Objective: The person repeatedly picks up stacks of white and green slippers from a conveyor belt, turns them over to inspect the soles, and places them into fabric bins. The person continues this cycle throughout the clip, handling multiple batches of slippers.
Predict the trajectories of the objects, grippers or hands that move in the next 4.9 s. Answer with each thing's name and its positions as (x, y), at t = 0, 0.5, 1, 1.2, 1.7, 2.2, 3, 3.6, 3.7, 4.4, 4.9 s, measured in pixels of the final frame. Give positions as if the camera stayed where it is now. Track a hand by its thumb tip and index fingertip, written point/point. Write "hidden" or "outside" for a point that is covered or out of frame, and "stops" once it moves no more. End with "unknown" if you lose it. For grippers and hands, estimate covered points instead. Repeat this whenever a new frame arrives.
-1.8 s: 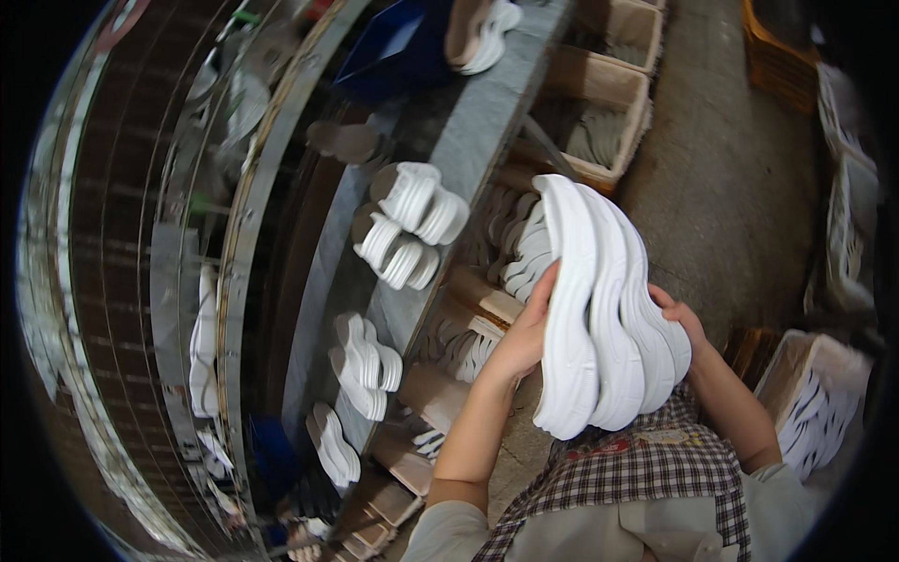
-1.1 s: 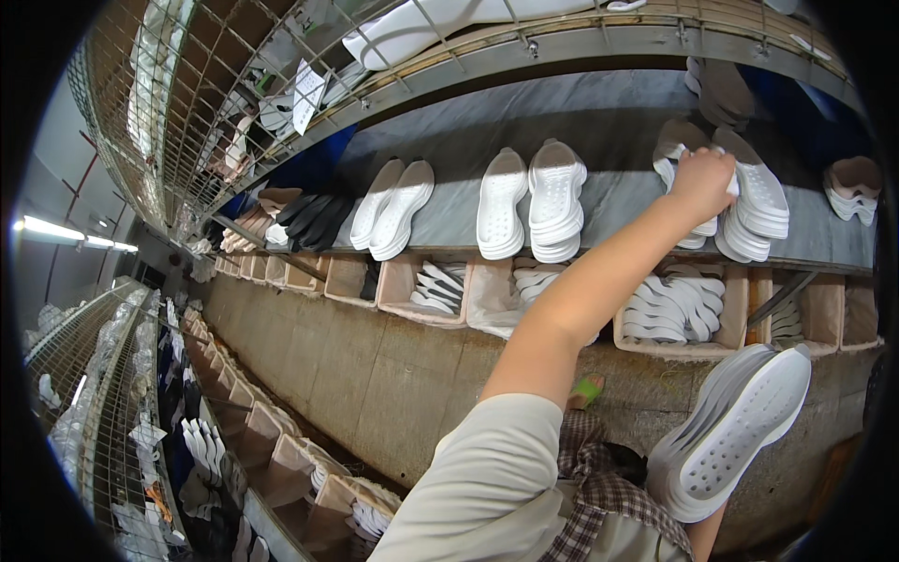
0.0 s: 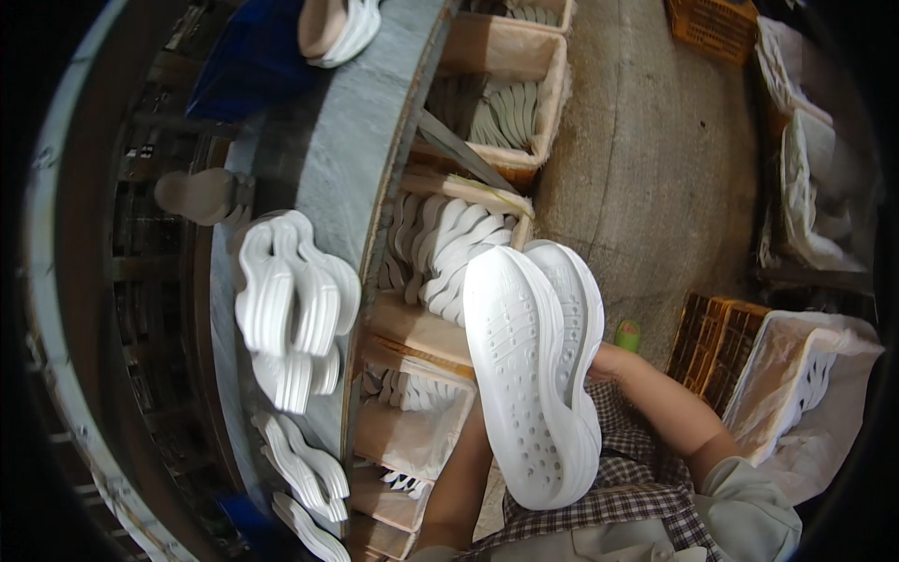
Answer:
stack of white shoe soles: (541, 368) (435, 277) (400, 269) stops
pair of white shoe soles: (517, 377) (416, 275) (372, 249) (370, 248) (371, 258) stops
stack of white soles with grey treads: (204, 195) (204, 195) (204, 195) (204, 195) (204, 195) (204, 195) (224, 195) (232, 196) (230, 190) (215, 241) (230, 349)
left hand: (502, 354)/(488, 333) (394, 294)/(387, 290) (371, 260)/(351, 249) (375, 260)/(351, 244) (368, 281)/(350, 264) (539, 403)/(549, 362) (220, 199)/(242, 196) (220, 203)/(232, 196) (216, 200)/(229, 193) (197, 255)/(205, 243) (221, 372)/(224, 357)
right hand: (552, 356)/(537, 341) (455, 297)/(459, 276) (419, 294)/(418, 295) (413, 294)/(409, 286) (419, 348)/(419, 343) (549, 404)/(551, 400) (592, 398)/(594, 389) (582, 408)/(589, 401) (584, 408)/(591, 399) (502, 393)/(495, 374) (276, 422)/(293, 393)

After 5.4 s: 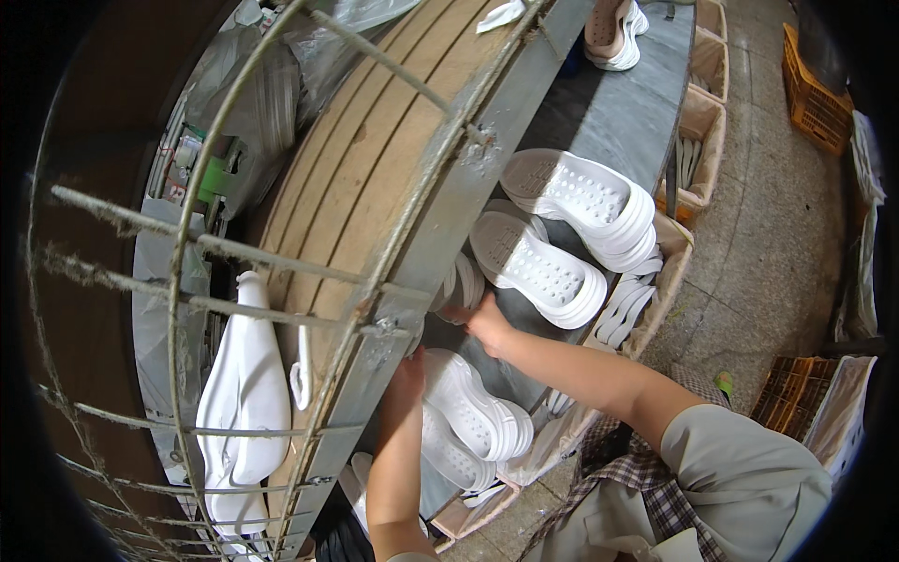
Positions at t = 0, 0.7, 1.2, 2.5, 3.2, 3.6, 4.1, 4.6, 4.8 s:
stack of white soles with grey treads: (452, 288) (470, 322) (573, 392) (745, 362) (742, 360) (746, 334) (753, 315) (755, 305) (755, 302)
left hand: (381, 332)/(389, 323) (395, 328)/(405, 315) (563, 412)/(578, 366) (769, 330)/(789, 334) (759, 337)/(774, 344) (779, 330)/(785, 323) unknown
right hand: (444, 308)/(470, 288) (536, 377)/(535, 319) (711, 460)/(700, 377) (826, 331)/(787, 349) (815, 332)/(784, 349) (842, 323)/(810, 321) (854, 340)/(831, 307) stops

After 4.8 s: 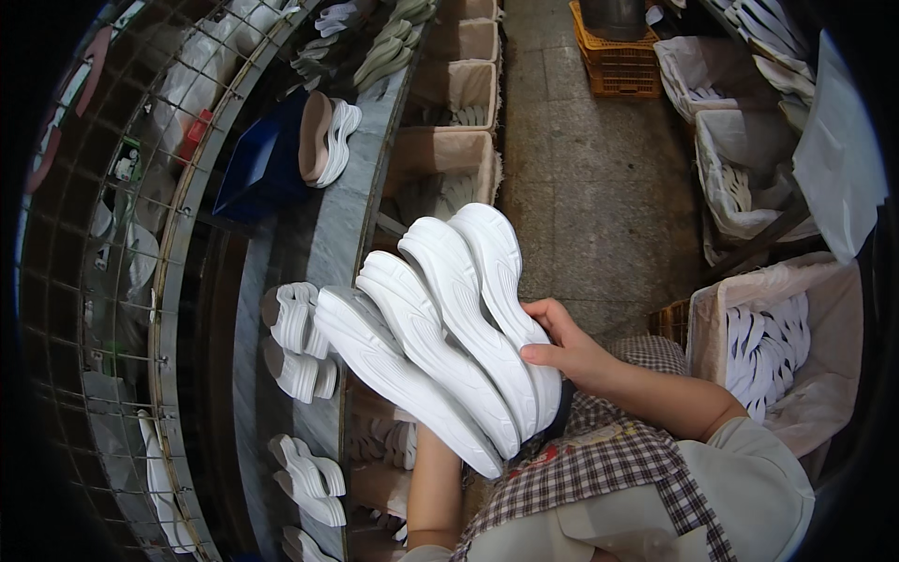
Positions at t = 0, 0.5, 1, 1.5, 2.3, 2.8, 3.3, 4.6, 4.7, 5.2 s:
stack of white soles with grey treads: (447, 337) (443, 343) (447, 340) (494, 360) (480, 364) (481, 341) (474, 356) stops
right hand: (520, 349)/(516, 314) (512, 370)/(508, 314) (516, 383)/(516, 311) (542, 319)/(514, 287) (568, 349)/(535, 327) (593, 294)/(529, 272) (586, 329)/(531, 310) (561, 333)/(515, 318) (572, 329)/(522, 316) (581, 329)/(534, 312)

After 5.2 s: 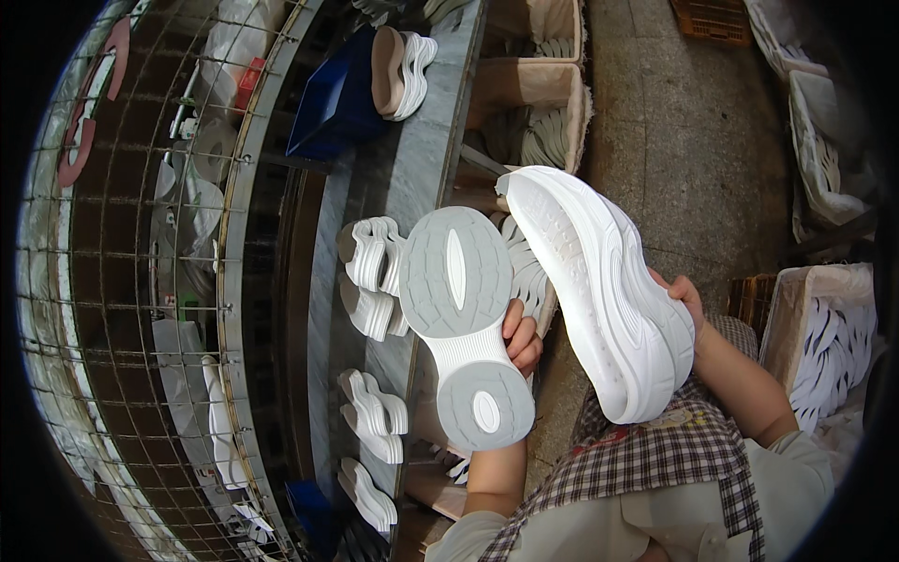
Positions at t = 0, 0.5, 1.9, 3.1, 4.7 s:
stack of white soles with grey treads: (551, 306) (556, 309) (652, 309) (421, 264) (466, 224)
pair of white shoe soles: (371, 254) (371, 254) (606, 326) (334, 293) hidden
left hand: (466, 314)/(511, 273) (511, 294)/(505, 275) (551, 307)/(515, 224) (415, 310)/(398, 313) (545, 301)/(534, 283)
right hand: (671, 293)/(624, 265) (649, 305)/(608, 266) (636, 285)/(614, 296) (471, 257)/(471, 238) (597, 322)/(599, 321)

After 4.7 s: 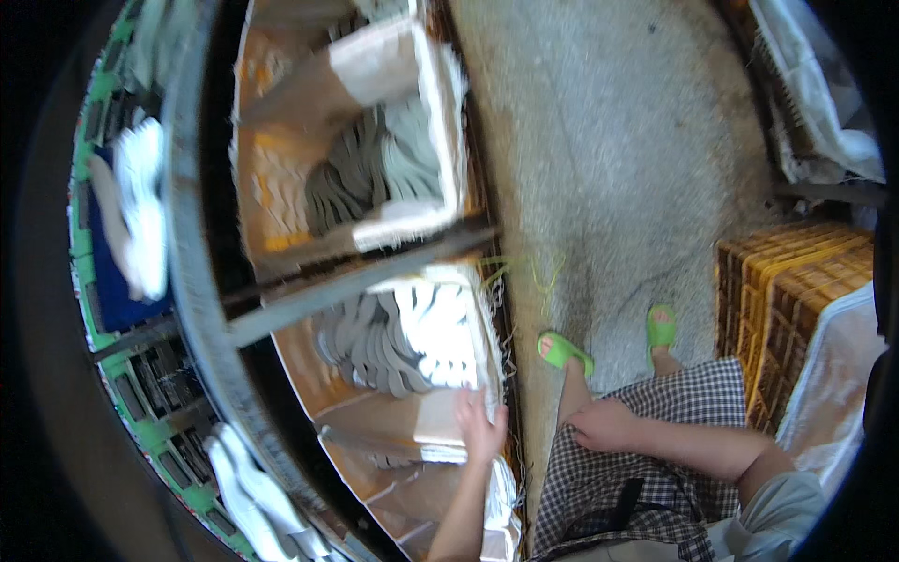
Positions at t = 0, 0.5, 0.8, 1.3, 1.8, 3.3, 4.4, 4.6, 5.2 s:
pair of green soles with tan treads: hidden (127, 144) (127, 144) (127, 144) (152, 154) hidden hidden hidden hidden
left hand: (490, 402)/(466, 382) (502, 337)/(459, 281) (244, 75)/(216, 61) (98, 114)/(94, 133) (171, 114)/(166, 130) unknown
right hand: (569, 435)/(570, 428) (706, 288)/(704, 261) (742, 137)/(732, 114) outside outside unknown

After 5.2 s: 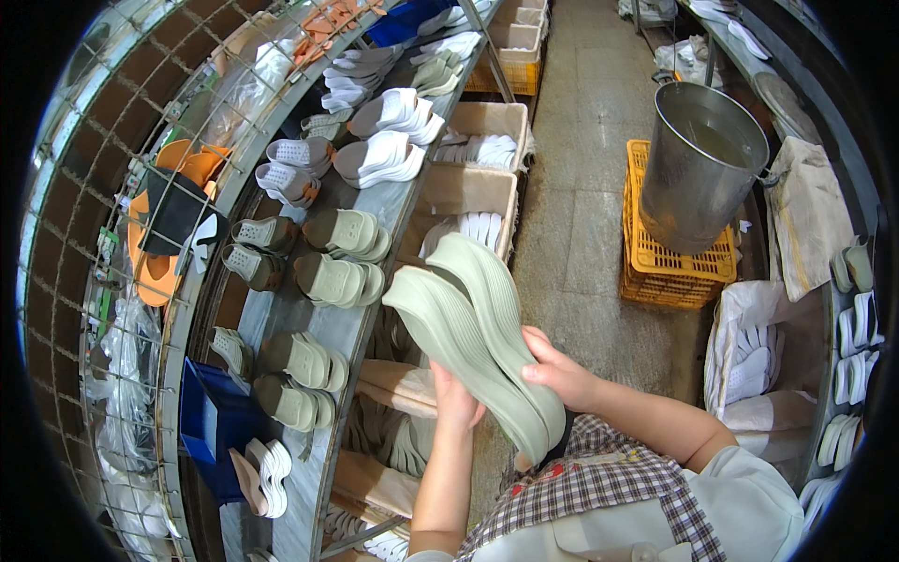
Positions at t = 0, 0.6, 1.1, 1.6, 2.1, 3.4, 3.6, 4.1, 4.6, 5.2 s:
pair of green soles with tan treads: (478, 348) (477, 349) (458, 341) (444, 356) (433, 361) (291, 353) stops
pair of green soles with tan treads: (232, 350) (232, 350) (232, 350) (232, 350) (232, 350) (231, 347) (237, 355) (264, 325) (328, 262) (565, 316)
left hand: (471, 354)/(449, 327) (457, 349)/(469, 333) (420, 376)/(437, 341) (403, 388)/(419, 358) (406, 386)/(429, 353) (250, 359)/(249, 360) (243, 350)/(246, 352) (224, 330)/(231, 325) (302, 360)/(306, 350) (526, 348)/(518, 319)
right hand: (523, 371)/(504, 329) (534, 352)/(507, 335) (581, 341)/(528, 313) (587, 342)/(531, 319) (565, 365)/(516, 326) (465, 412)/(468, 394) (445, 409)/(454, 393) (442, 408)/(450, 394) (455, 347)/(454, 315) (601, 319)/(545, 316)

